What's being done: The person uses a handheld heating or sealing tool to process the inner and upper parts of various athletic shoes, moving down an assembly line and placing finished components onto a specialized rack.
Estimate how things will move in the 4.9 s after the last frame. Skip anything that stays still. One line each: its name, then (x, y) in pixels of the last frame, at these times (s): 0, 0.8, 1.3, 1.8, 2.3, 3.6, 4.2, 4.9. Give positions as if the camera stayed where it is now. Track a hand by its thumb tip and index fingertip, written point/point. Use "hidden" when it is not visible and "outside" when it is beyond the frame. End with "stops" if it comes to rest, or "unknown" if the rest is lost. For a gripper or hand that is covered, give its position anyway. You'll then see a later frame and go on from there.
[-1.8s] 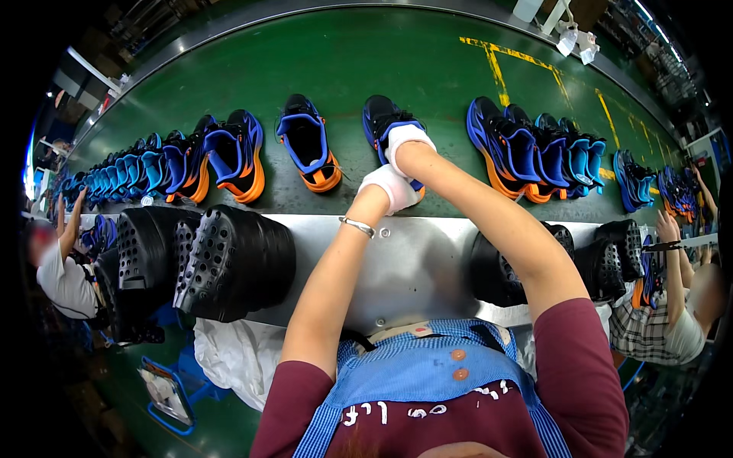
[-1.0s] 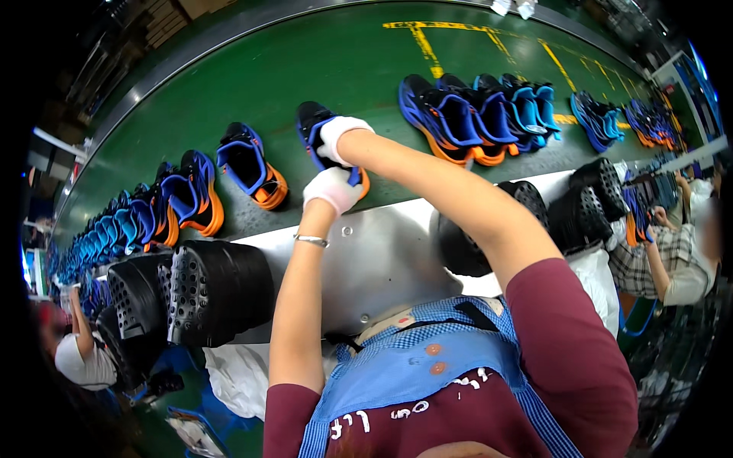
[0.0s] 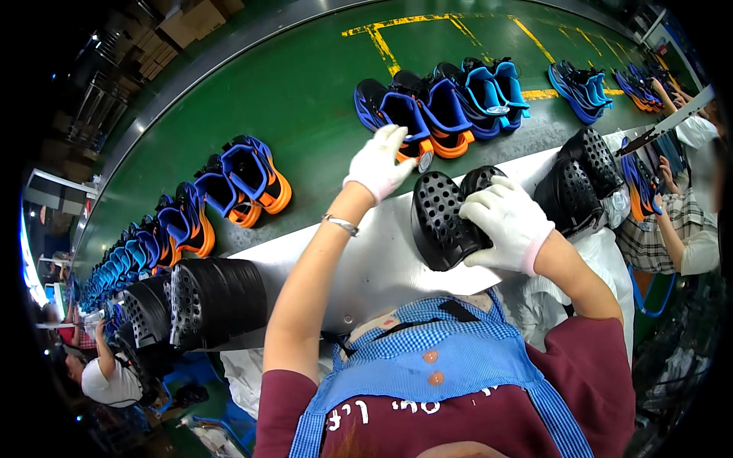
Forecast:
black and purple sneaker with orange heel and tag: (392, 118) (341, 139) (333, 153) (341, 145) (348, 145) (344, 149) (318, 153) (320, 151)
black perforated shoe insert: (446, 215) (409, 205) (329, 212) (378, 165) (363, 146) hidden hidden hidden
black perforated shoe insert: (486, 187) (486, 187) (486, 187) (486, 187) (486, 187) hidden (554, 202) (570, 182)
left hand: (413, 160)/(402, 129) (360, 171)/(372, 155) (299, 193)/(318, 177) (367, 185)/(357, 171) (392, 175)/(381, 172) (398, 184)/(383, 184) (333, 181)/(321, 159) (456, 171)/(445, 150)
right hand: (473, 255)/(471, 216) (451, 251)/(441, 196) (365, 239)/(375, 203) (394, 162)/(420, 147) (387, 153)/(388, 146) (349, 152)/(363, 146) (561, 244)/(562, 204) (564, 233)/(568, 177)

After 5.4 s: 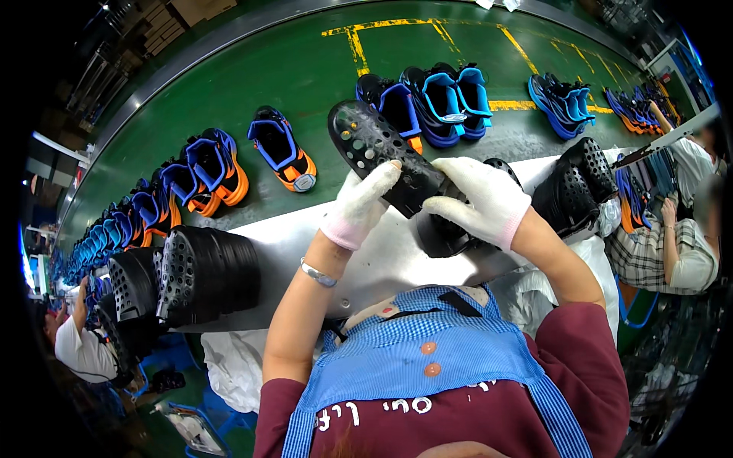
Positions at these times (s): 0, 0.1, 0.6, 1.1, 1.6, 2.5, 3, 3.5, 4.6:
black and purple sneaker with orange heel: (392, 109) (392, 109) (386, 109) (383, 115) (378, 121) (319, 142) stops
black and cyan sneaker with tag: (434, 106) (434, 106) (434, 106) (434, 106) (434, 106) (415, 109) (396, 126) stops
black perforated shoe insert: (384, 155) (391, 149) (425, 128) (390, 109) hidden hidden hidden hidden hidden
black perforated shoe insert: (445, 210) (445, 210) (445, 210) (445, 210) (445, 210) (445, 210) (445, 210) (484, 199) (411, 192)
left hand: (394, 166)/(403, 149) (396, 159)/(403, 144) (418, 157)/(408, 136) (408, 161)/(399, 134) (410, 159)/(394, 163) (343, 170)/(333, 171) (340, 167)/(327, 164) (369, 179)/(360, 143) (392, 150)/(397, 140)
right hand: (428, 207)/(438, 172) (423, 198)/(442, 171) (443, 144)/(463, 141) (398, 114)/(419, 111) (378, 117)/(381, 117) (429, 135)/(428, 126) (470, 179)/(464, 150) (513, 235)/(513, 197) (448, 210)/(447, 176)

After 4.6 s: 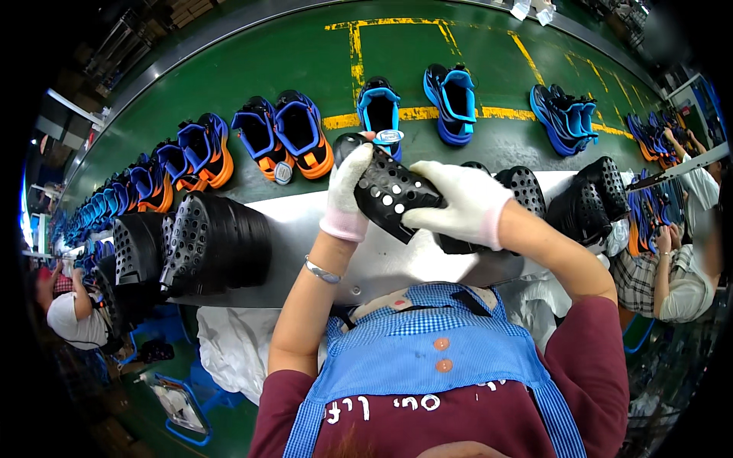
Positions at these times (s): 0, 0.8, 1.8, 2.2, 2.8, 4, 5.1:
black and cyan sneaker with tag: (380, 116) (377, 118) (382, 120) (379, 120) (376, 121) (380, 129) (378, 130)
black perforated shoe insert: (386, 189) (436, 133) (395, 122) (403, 132) hidden (378, 126) (380, 137)
left hand: (363, 148)/(373, 136) (391, 144)/(389, 118) (414, 155)/(406, 148) (411, 158)/(404, 151) (408, 159)/(399, 153) (380, 137)/(360, 133) (374, 117)/(364, 102)
right hand: (411, 216)/(421, 178) (452, 149)/(471, 140) (406, 117)/(415, 112) (411, 124)/(438, 126) (388, 132)/(390, 126) (389, 136)/(398, 113) (393, 129)/(398, 126)

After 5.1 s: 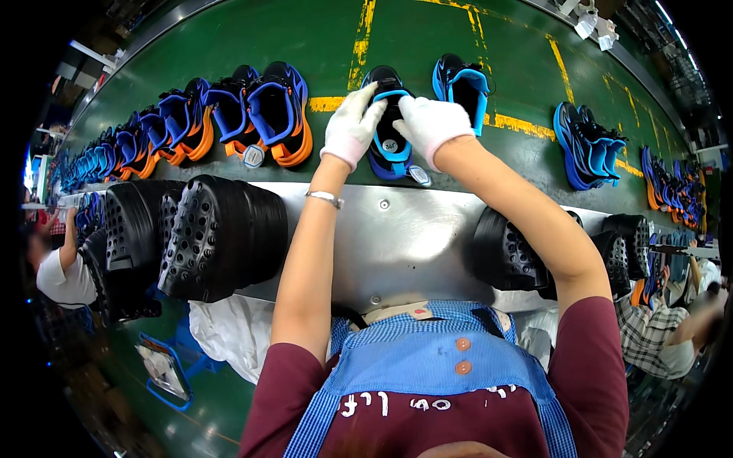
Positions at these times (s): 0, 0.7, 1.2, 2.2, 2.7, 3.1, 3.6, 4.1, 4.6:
black and cyan sneaker with tag: (387, 124) (388, 123) (409, 134) (432, 129) (442, 125) (436, 140) (436, 140) (436, 110) (436, 104)
black perforated shoe insert: (391, 123) (406, 128) (418, 133) (574, 258) stops
black perforated shoe insert: (615, 263) (615, 263) (615, 263) (630, 285) (626, 278) (601, 254) (541, 197) (495, 158) (458, 108)
left hand: (385, 104)/(376, 83) (381, 108)/(369, 98) (396, 138)/(384, 121) (418, 150)/(415, 134) (435, 152)/(425, 129) (538, 220)/(548, 181) (548, 164)/(533, 156) (454, 151)/(442, 128) (465, 149)/(458, 141)
right hand: (405, 123)/(413, 119) (398, 127)/(396, 119) (437, 123)/(442, 122) (623, 286)/(634, 270) (620, 297)/(632, 282) (604, 294)/(624, 263) (558, 229)/(562, 191) (517, 179)/(526, 165) (471, 111)/(487, 102)

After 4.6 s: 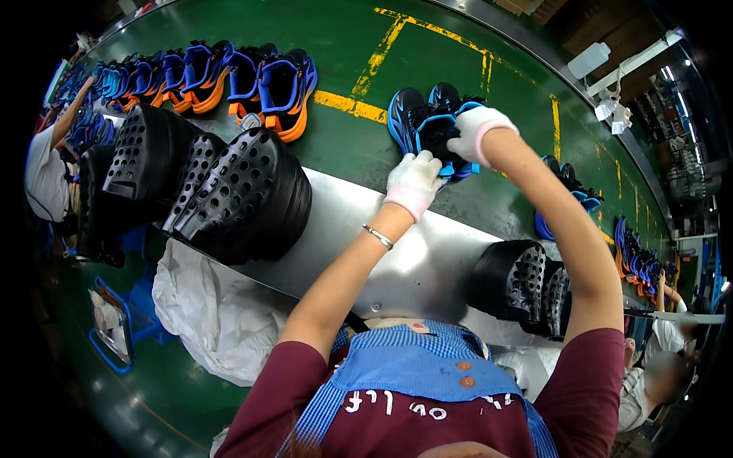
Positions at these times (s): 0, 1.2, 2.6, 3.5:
black and cyan sneaker with tag: (421, 132) (428, 135) (408, 121) (408, 121)
black perforated shoe insert: hidden hidden (626, 292) (486, 182)
left hand: (439, 180)/(434, 171) (434, 180)/(417, 171) (478, 202)/(482, 176) (489, 185)/(480, 180)
right hand: (451, 144)/(467, 140) (442, 160)/(448, 157) (617, 316)/(631, 309) (519, 208)/(530, 208)

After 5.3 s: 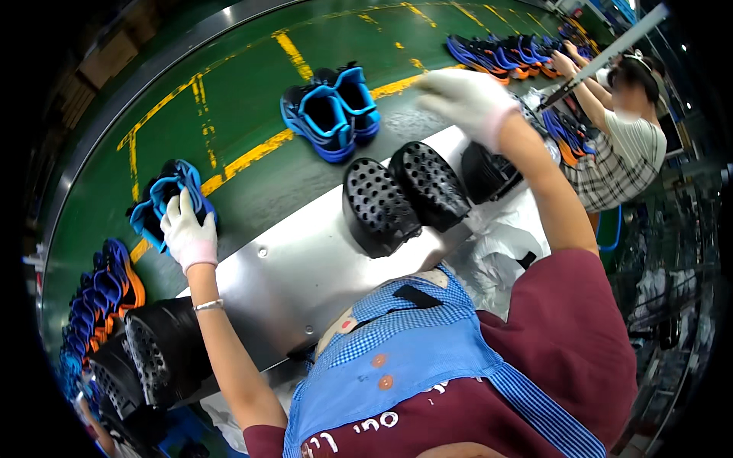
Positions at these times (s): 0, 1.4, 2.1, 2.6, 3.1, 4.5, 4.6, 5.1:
black and cyan sneaker with tag: (318, 121) (260, 154) (240, 151) (240, 151) (248, 154) (251, 143) (249, 141) (253, 148)
black perforated shoe insert: (493, 169) (517, 157) (282, 189) (279, 165) (258, 145) hidden hidden hidden
left hand: (205, 215)/(185, 191) (278, 186)/(269, 163) (262, 167)/(271, 146) (263, 160)/(274, 160) (291, 173)/(278, 161) (308, 158)/(298, 156) stops
right hand: (420, 99)/(419, 86) (529, 175)/(535, 157) (332, 206)/(326, 170) (303, 166)/(316, 151) (284, 134)/(287, 127) (270, 129)/(273, 123) (269, 133)/(269, 122) (262, 141)/(268, 128)

